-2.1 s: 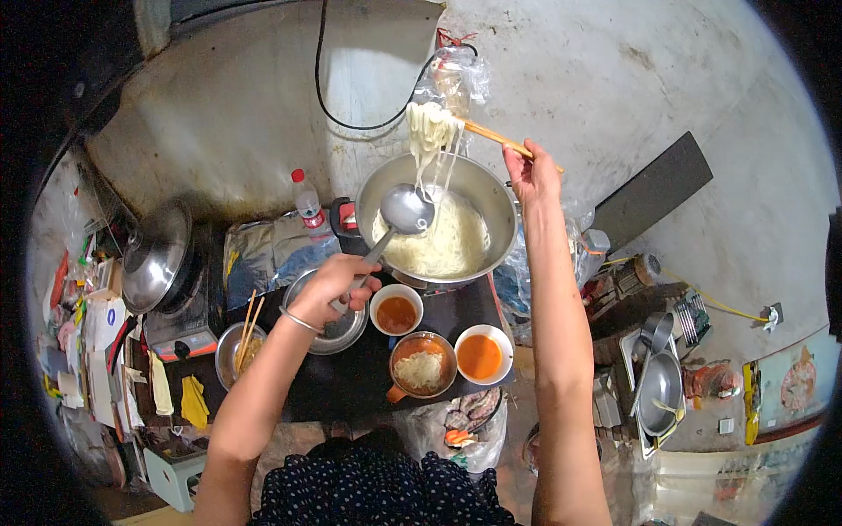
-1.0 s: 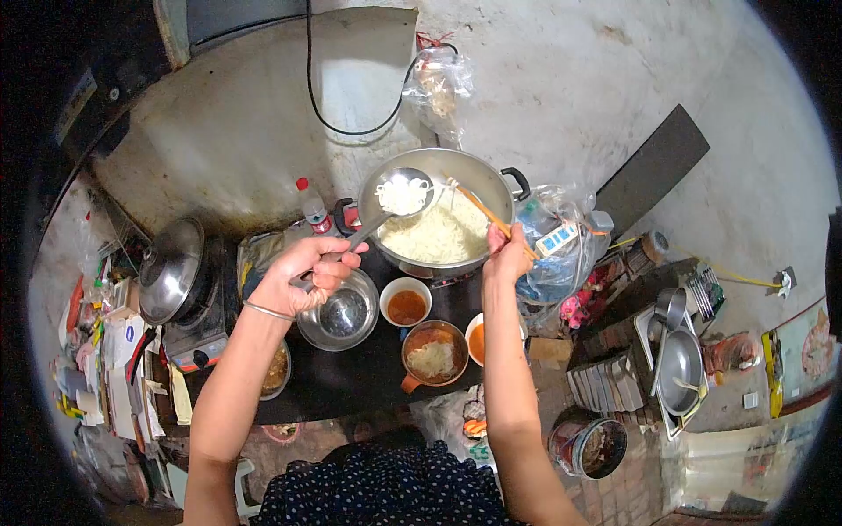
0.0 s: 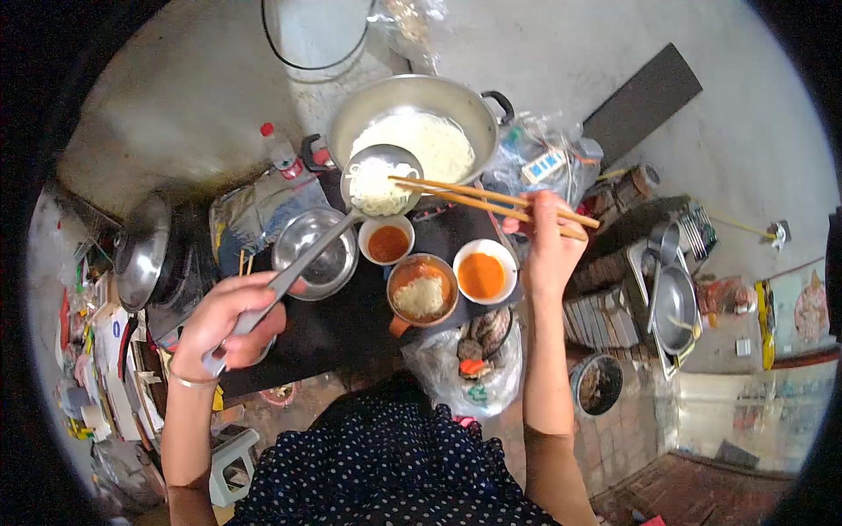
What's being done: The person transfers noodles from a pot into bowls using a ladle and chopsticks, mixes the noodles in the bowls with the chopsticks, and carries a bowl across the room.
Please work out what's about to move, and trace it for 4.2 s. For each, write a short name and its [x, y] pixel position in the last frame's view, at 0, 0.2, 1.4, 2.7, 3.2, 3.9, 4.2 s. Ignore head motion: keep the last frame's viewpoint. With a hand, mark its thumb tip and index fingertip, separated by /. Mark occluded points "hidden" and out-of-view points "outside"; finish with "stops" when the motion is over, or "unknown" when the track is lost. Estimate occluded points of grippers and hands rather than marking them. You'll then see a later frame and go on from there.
steel ladle with long grey handle: [345, 224] [365, 275] [283, 147] [363, 102] [364, 107] [360, 64] [360, 98]
pair of wooden chopsticks: [493, 203] [480, 263] [496, 171] [415, 127] [438, 110] [450, 103] [463, 99]
portion of white noodles: [380, 184] [400, 243] [406, 292] hidden hidden hidden hidden
portion of white noodles: hidden hidden hidden hidden [394, 117] [404, 90] [411, 90]
left hand: [267, 294]/[298, 290] [297, 346]/[320, 339] [242, 243]/[263, 232] [339, 150]/[337, 147] [347, 149]/[350, 151] [326, 137]/[327, 131] [338, 152]/[344, 154]
right hand: [541, 195]/[525, 200] [508, 260]/[502, 262] [529, 166]/[519, 170] [422, 118]/[429, 119] [454, 94]/[447, 102] [472, 104]/[466, 107] [480, 97]/[478, 103]

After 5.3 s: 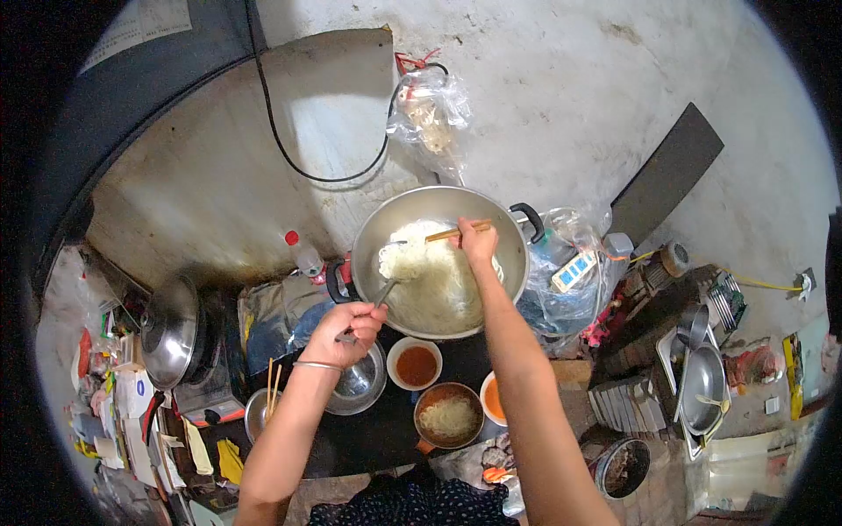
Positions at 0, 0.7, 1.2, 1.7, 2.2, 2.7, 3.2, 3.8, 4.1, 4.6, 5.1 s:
steel ladle with long grey handle: [389, 285] [383, 289] [386, 315] [368, 334] [364, 346] [360, 356] [358, 368] [345, 384] [319, 406] [338, 426] [351, 420]
pair of wooden chopsticks: [450, 234] [456, 211] [464, 244] [477, 259] [451, 230] [480, 258] [491, 294] [531, 345] [485, 400] [467, 373] [448, 376]
portion of white noodles: [405, 255] [402, 245] [413, 269] [401, 277] [399, 283] [397, 296] [391, 307] [381, 321] [349, 348] [360, 379] [373, 379]
left hand: [370, 305]/[383, 305] [361, 315]/[371, 319] [357, 344]/[372, 345] [308, 365]/[335, 367] [314, 372]/[336, 376] [303, 387]/[333, 389] [290, 403]/[318, 405] [277, 428]/[309, 425] [254, 455]/[282, 450] [281, 467]/[306, 462] [307, 454]/[327, 452]
right hand: [457, 218]/[459, 224] [477, 207]/[469, 211] [477, 221]/[480, 240] [497, 246]/[488, 253] [493, 200]/[485, 213] [503, 223]/[495, 241] [529, 280]/[512, 289] [589, 341]/[566, 343] [511, 394]/[502, 396] [475, 371]/[475, 371] [457, 373]/[458, 371]

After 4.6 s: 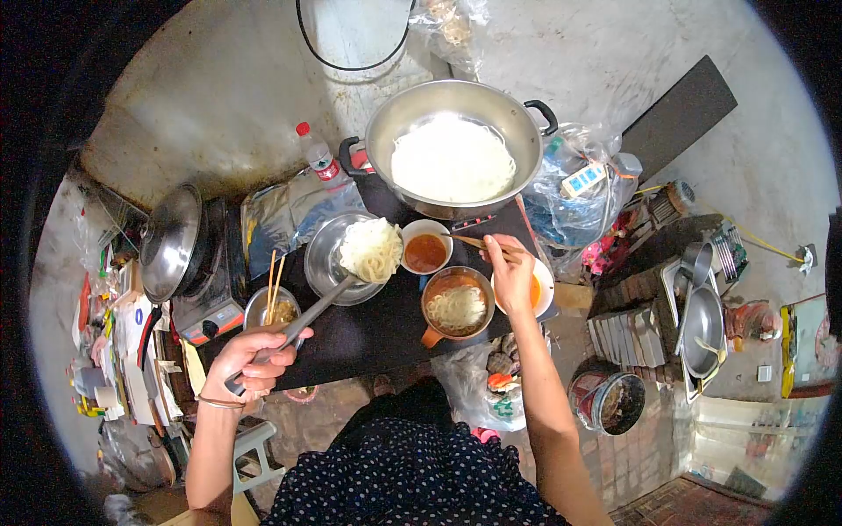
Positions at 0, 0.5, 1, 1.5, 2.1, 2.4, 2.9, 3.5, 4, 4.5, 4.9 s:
steel ladle with long grey handle: [345, 284] [358, 285] [359, 280] [357, 272] [353, 271] [335, 248] [338, 179] [338, 173] [392, 127] [409, 152] [409, 115]
pair of wooden chopsticks: [482, 245] [461, 249] [478, 262] [456, 276] [471, 278] [512, 262] [531, 172] [491, 131] [479, 145] [460, 127] [473, 83]
portion of white noodles: [370, 249] [382, 255] [380, 252] [401, 260] [408, 266] stops
portion of white noodles: hidden hidden hidden hidden hidden hidden hidden hidden hidden [429, 135] [437, 99]
left hand: [277, 336]/[305, 331] [307, 327]/[330, 324] [325, 329]/[339, 325] [336, 341]/[344, 336] [324, 362]/[327, 345] [283, 345]/[305, 329] [292, 277]/[312, 257] [300, 259]/[318, 245] [373, 168]/[374, 176] [391, 173]/[395, 178] [372, 128]/[387, 136]
right hand: [491, 240]/[489, 244] [471, 245]/[472, 245] [495, 255]/[491, 257] [465, 270]/[462, 271] [487, 270]/[486, 274] [566, 255]/[554, 258] [556, 171]/[551, 176] [506, 111]/[506, 120] [490, 124]/[494, 133] [471, 111]/[469, 120] [482, 67]/[478, 80]

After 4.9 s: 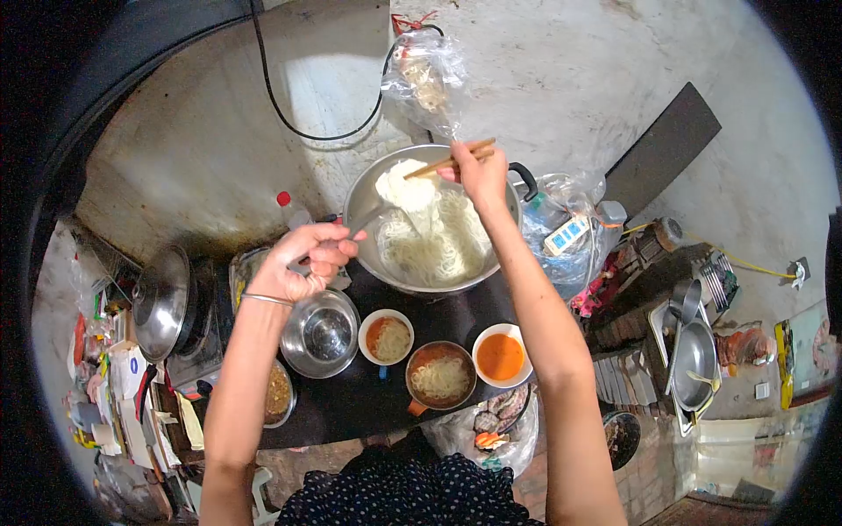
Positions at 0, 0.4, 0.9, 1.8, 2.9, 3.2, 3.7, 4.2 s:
steel ladle with long grey handle: [378, 212] [366, 193] [398, 253] [380, 242] [384, 266] [382, 272] [390, 270] [392, 252]
pair of wooden chopsticks: [446, 160] [453, 128] [457, 198] [472, 228] [485, 149] [500, 186] [421, 201] [458, 189]
portion of white noodles: [408, 187] [408, 160] [421, 221] [407, 206] [419, 233] [422, 242] [437, 245] [427, 228]
left hand: [341, 229]/[358, 235] [315, 207]/[349, 213] [361, 264]/[384, 267] [332, 262]/[367, 264] [341, 281]/[362, 288] [326, 287]/[353, 295] [328, 288]/[357, 295] [326, 268]/[351, 279]
right hand: [455, 142]/[451, 156] [460, 107]/[455, 123] [463, 180]/[463, 192] [474, 221]/[472, 225] [503, 108]/[508, 137] [529, 153]/[522, 172] [437, 168]/[439, 178] [472, 145]/[472, 162]

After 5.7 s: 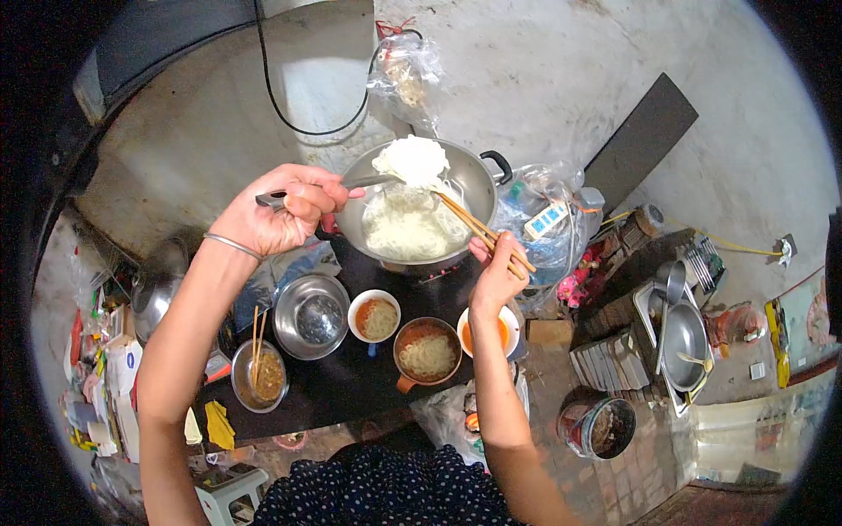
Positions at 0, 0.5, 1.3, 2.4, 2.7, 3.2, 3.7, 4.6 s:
steel ladle with long grey handle: [372, 180] [418, 225] [463, 345] [468, 326] [469, 337] [460, 331] [417, 277] [372, 215]
pair of wooden chopsticks: [483, 231] [555, 284] [540, 374] [529, 373] [511, 371] [518, 372] [533, 353] [525, 342]
portion of white noodles: [412, 160] [472, 205] [497, 323] [499, 342] [499, 342] [492, 337] [487, 335] [491, 330]
left hand: [327, 177]/[362, 192] [348, 227]/[391, 245] [435, 385]/[445, 382] [430, 384]/[434, 371] [429, 389]/[430, 366] [405, 381]/[416, 353] [363, 342]/[380, 328] [352, 247]/[345, 239]
right hand: [510, 236]/[500, 234] [587, 290]/[571, 288] [559, 376]/[549, 375] [545, 379]/[540, 380] [520, 382]/[520, 381] [533, 381]/[530, 381] [558, 358]/[549, 361] [537, 346]/[537, 345]

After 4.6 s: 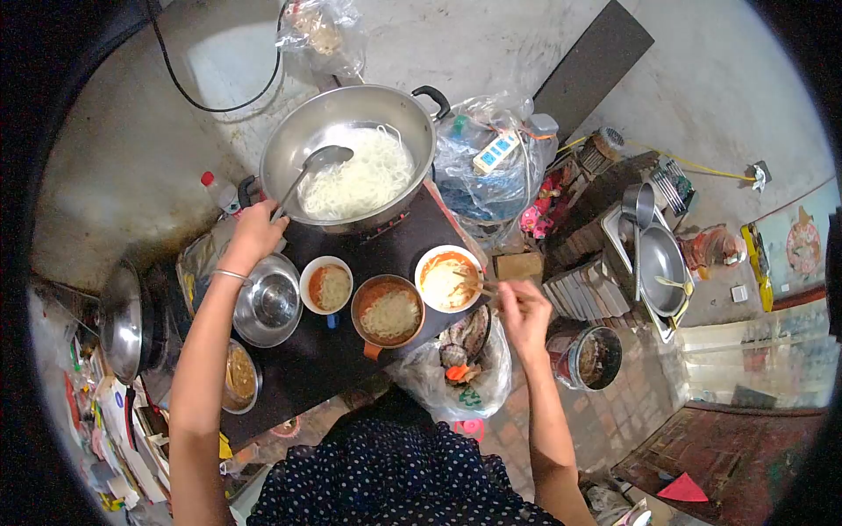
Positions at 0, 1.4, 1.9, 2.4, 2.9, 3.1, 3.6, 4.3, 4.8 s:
pair of wooden chopsticks: [488, 288] [396, 297] [397, 323] [391, 343] [390, 316] [391, 336] [409, 334] [385, 313] [409, 315]
portion of white noodles: [447, 280] [412, 318] stops
left hand: [283, 219]/[275, 212] [267, 387]/[268, 377] [259, 411]/[260, 403] stops
right hand: [503, 290]/[502, 289] [394, 289]/[398, 294] [404, 329]/[407, 320] [397, 336]/[402, 332] [406, 306]/[403, 310] [396, 337]/[402, 331] [414, 327]/[418, 327] [390, 305]/[393, 305] [406, 300]/[409, 306]

